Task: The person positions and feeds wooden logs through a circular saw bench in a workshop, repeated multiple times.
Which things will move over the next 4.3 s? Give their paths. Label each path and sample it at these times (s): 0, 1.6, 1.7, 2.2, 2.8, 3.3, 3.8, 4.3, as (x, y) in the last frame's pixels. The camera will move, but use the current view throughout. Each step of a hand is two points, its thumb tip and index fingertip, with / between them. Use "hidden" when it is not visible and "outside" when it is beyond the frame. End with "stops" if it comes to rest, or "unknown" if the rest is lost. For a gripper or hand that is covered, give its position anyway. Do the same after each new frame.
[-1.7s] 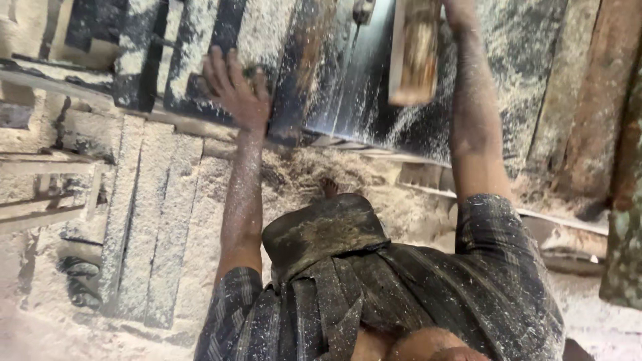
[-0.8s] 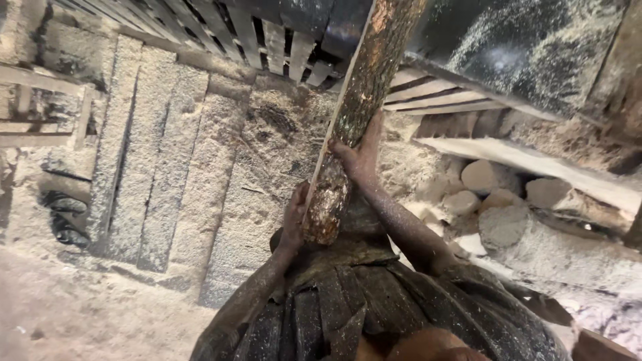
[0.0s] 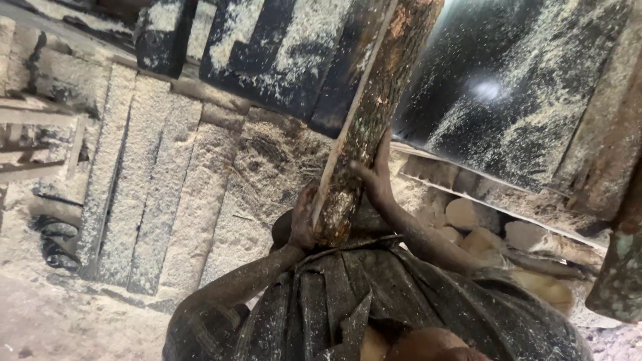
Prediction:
dark mossy log with orange patches and a knot: hidden hidden (556, 261) (473, 200) (463, 190) (381, 261) (366, 264) (366, 264)
left hand: (310, 203)/(316, 185) (360, 55)/(350, 39) (401, 106)/(389, 83) (469, 216)/(452, 186) (434, 233)/(435, 229) outside/(365, 329) outside/(350, 343) outside/(348, 344)

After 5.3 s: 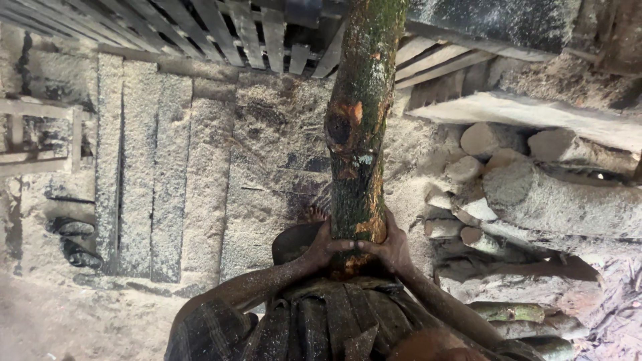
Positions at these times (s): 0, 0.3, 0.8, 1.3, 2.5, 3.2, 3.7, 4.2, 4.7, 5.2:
dark mossy log with orange patches and a knot: (359, 130) (359, 110) (365, 77) (360, 29) outside (370, 107) (350, 178) (341, 190) stops
left hand: (352, 245)/(350, 210) (351, 226)/(352, 194) (355, 197)/(355, 167) (354, 141)/(356, 119) outside (340, 168)/(357, 177) (320, 240)/(339, 250) (318, 256)/(337, 262) (314, 258)/(336, 257) (315, 265)/(346, 269)
right hand: (357, 241)/(384, 204) (356, 223)/(385, 186) (362, 197)/(386, 160) (361, 139)/(385, 104) outside (359, 185)/(392, 140) (345, 311)/(371, 243) (344, 319)/(364, 256) (334, 327)/(362, 258) (352, 336)/(361, 269)

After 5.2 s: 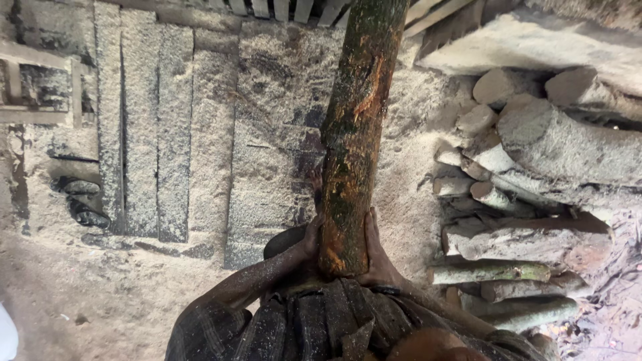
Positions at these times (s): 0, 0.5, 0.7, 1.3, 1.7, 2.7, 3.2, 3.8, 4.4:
dark mossy log with orange patches and a knot: (356, 135) (360, 129) (359, 127) (362, 97) (370, 61) outside outside outside outside
left hand: (324, 213)/(354, 219) (325, 205)/(353, 210) (326, 201)/(354, 208) (326, 178)/(349, 194) (331, 146)/(355, 163) (356, 31)/(353, 24) outside outside (353, 27)/outside
right hand: (360, 281)/(371, 218) (358, 277)/(373, 212) (349, 275)/(372, 207) (344, 247)/(375, 180) (349, 211)/(385, 146) (387, 92)/(414, 16) outside outside outside

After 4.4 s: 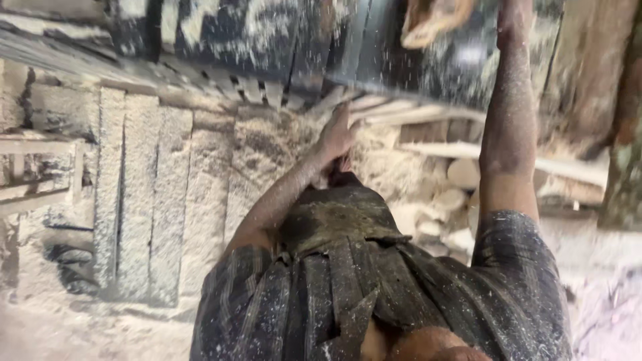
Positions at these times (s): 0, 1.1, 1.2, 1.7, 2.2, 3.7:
dark mossy log with orange patches and a knot: (437, 18) (342, 235) (339, 239) (342, 245) (344, 241) (359, 153)
left hand: (361, 122)/(346, 100) (309, 293)/(325, 304) (308, 301)/(320, 311) outside/(308, 301) (321, 346)/(312, 302) (327, 201)/(345, 204)
right hand: outside (340, 229)/(362, 207) (336, 233)/(359, 212) (342, 240)/(365, 224) (342, 251)/(366, 230) (371, 246)/(364, 218)

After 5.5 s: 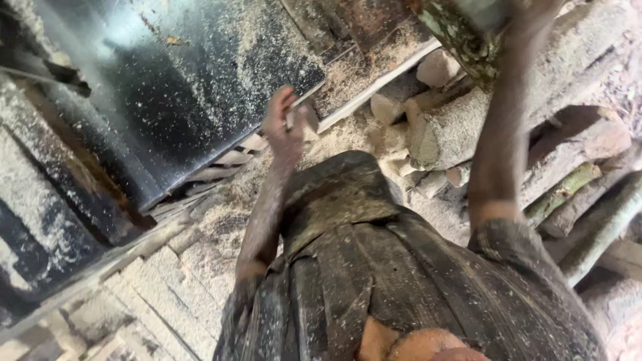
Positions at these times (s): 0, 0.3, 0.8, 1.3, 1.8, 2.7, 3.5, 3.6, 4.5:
smooth pale green log: (483, 14) (373, 20) (299, 56) (278, 78) (281, 194) (236, 178) (191, 151) (184, 145) (143, 67)
left hand: (300, 104)/(290, 89) (347, 75)/(323, 52) (301, 46)/(254, 23) (294, 136)/(288, 114) (321, 232)/(302, 224) (313, 271)/(271, 227) (260, 219)/(233, 189) (253, 212)/(228, 183) (169, 107)/(142, 116)
right hand: (471, 2)/(477, 2) (402, 99)/(407, 101) (361, 30)/(351, 35) (302, 134)/(293, 84) (334, 285)/(328, 207) (304, 257)/(296, 188) (239, 215)/(224, 149) (231, 206)/(216, 138) (151, 73)/(139, 20)

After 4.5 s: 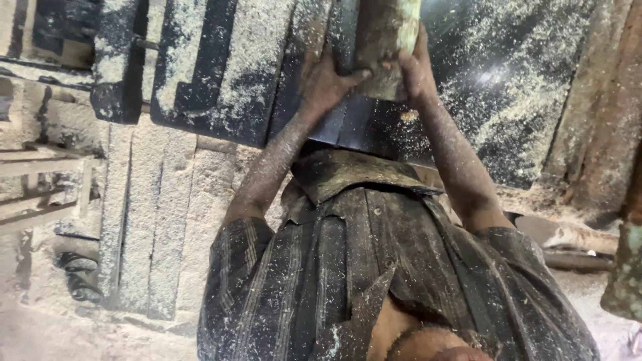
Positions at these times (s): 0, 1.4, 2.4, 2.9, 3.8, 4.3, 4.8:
smooth pale green log: (387, 45) (413, 83) (348, 191) (356, 178) (371, 84) (381, 37) outside
left hand: (367, 81)/(334, 61) (382, 106)/(384, 106) (319, 270)/(317, 238) (325, 262)/(325, 229) (353, 117)/(347, 102) (326, 46)/(313, 30) (285, 88)/(269, 67)
right hand: (397, 58)/(419, 21) (413, 121)/(440, 80) (314, 298)/(361, 243) (323, 286)/(365, 235) (358, 142)/(391, 106) (405, 23)/(407, 14) outside

